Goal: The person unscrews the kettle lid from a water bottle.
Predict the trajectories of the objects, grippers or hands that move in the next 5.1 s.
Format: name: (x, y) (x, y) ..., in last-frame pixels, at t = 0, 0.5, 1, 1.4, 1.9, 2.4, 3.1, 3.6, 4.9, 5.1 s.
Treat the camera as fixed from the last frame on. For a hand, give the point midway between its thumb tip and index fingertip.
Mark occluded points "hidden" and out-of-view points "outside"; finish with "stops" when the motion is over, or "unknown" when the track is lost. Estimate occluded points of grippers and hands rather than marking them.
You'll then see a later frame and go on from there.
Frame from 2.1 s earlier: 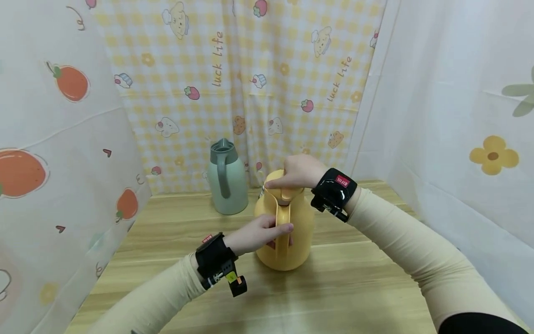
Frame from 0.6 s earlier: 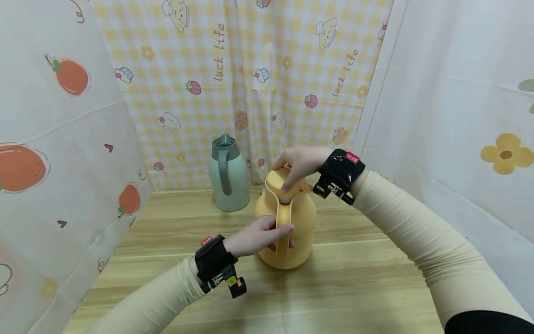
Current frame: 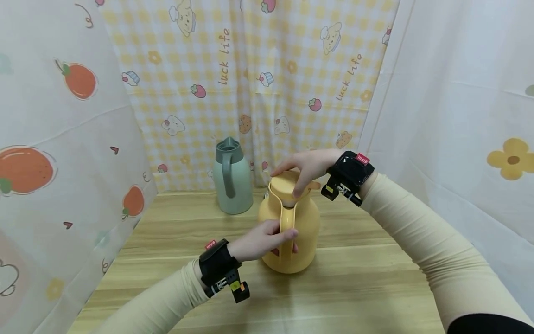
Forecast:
yellow thermos kettle: (289, 230) (288, 230) (289, 230) (288, 230) (287, 228) (289, 225) (252, 219) stops
yellow and white kettle lid: (287, 186) (286, 185) (293, 169) (327, 173) (334, 218) (330, 230) (324, 229) (324, 231) (316, 233) (316, 233)
left hand: (294, 240) (294, 240) (295, 240) (294, 241) (293, 242) (292, 240) (253, 231) (251, 229) (218, 242) (218, 251)
right hand: (281, 187) (280, 186) (292, 159) (334, 166) (339, 214) (332, 232) (324, 249) (328, 233) (335, 241) (335, 241)

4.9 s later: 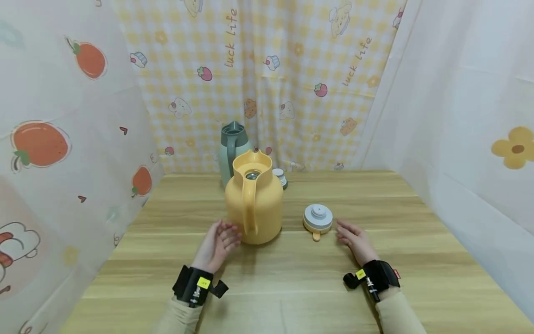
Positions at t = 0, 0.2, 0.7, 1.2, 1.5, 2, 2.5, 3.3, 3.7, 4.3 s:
yellow thermos kettle: (255, 201) (255, 201) (255, 201) (255, 201) (255, 201) (255, 201) (255, 202) (252, 201) (243, 204) (221, 209)
left hand: (222, 223) (222, 231) (228, 233) (233, 235) (233, 236) (231, 228) (255, 203) (245, 212) (231, 215) (201, 220)
right hand: (336, 226) (336, 227) (333, 227) (332, 227) (332, 229) (333, 223) (322, 222) stops

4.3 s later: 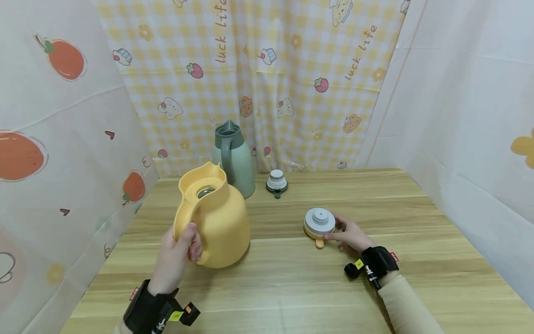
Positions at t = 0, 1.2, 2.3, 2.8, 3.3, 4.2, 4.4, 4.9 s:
yellow thermos kettle: (214, 220) (167, 218) (153, 193) (156, 183) (159, 175) (161, 166) stops
left hand: (190, 234) (132, 231) (121, 192) (127, 178) (132, 168) (136, 158) (136, 158) unknown

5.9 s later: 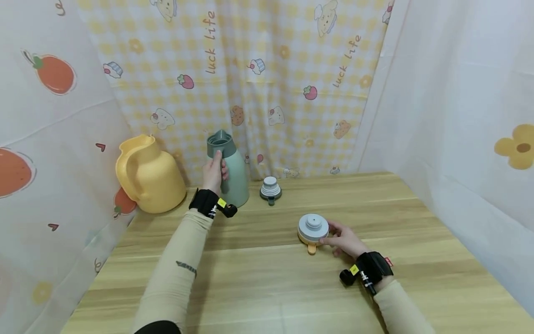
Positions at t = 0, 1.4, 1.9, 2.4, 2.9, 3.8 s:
yellow and white kettle lid: (313, 229) (311, 228) (310, 229) (309, 229) (266, 228) hidden
left hand: (218, 159) (245, 187) (300, 227) (305, 230) (264, 228) unknown

